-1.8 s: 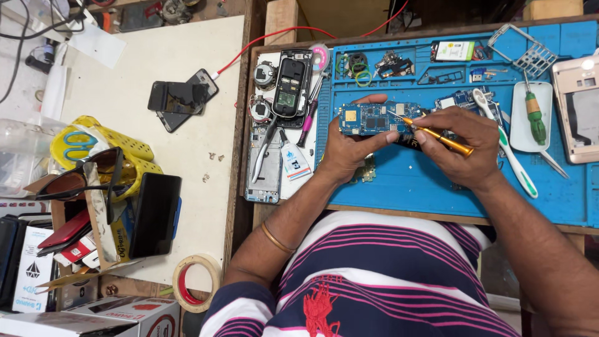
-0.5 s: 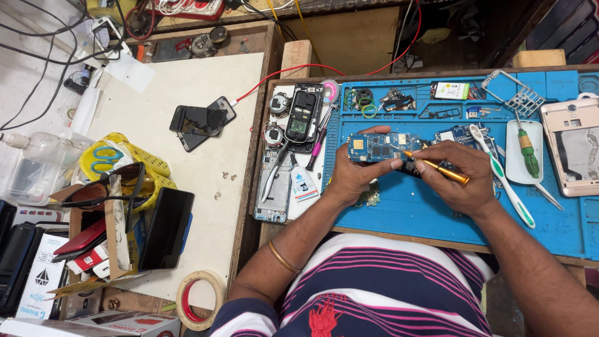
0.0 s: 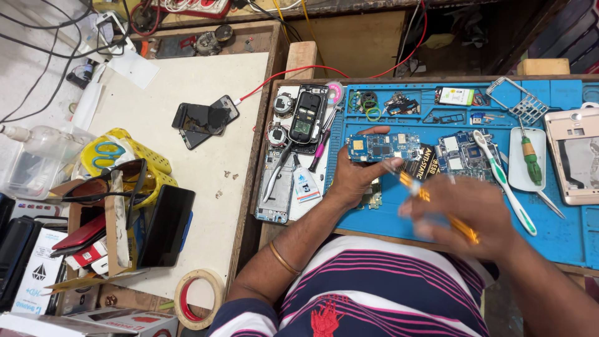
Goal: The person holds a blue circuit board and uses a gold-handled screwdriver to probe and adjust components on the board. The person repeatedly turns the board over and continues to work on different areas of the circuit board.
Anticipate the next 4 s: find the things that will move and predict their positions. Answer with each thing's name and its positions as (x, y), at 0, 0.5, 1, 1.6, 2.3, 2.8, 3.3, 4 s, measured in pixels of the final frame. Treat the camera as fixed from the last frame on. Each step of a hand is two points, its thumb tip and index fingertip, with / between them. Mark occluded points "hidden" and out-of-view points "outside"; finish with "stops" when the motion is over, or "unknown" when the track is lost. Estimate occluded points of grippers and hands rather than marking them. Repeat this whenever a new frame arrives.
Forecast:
gold-handled screwdriver: (432, 203) (379, 328) hidden hidden (395, 274) (464, 160) (436, 174) (463, 157)
right hand: (419, 227)/(413, 213) outside/(422, 333) outside outside/(415, 336) outside/(390, 298) (460, 158)/(442, 160) (425, 171)/(427, 160) (451, 157)/(446, 148)

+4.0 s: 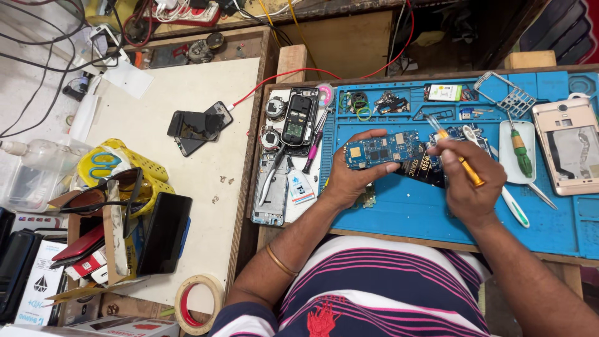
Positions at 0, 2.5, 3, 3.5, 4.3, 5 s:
blue circuit board: (382, 150) (407, 149) (404, 152) (412, 141) (395, 162) (382, 154)
gold-handled screwdriver: (456, 153) (464, 161) (464, 162) (469, 156) (452, 164) (422, 184)
right hand: (443, 153)/(438, 144) (446, 149)/(439, 157) (444, 151)/(436, 157) (455, 142)/(443, 149) (434, 155)/(423, 164) (415, 186)/(412, 170)

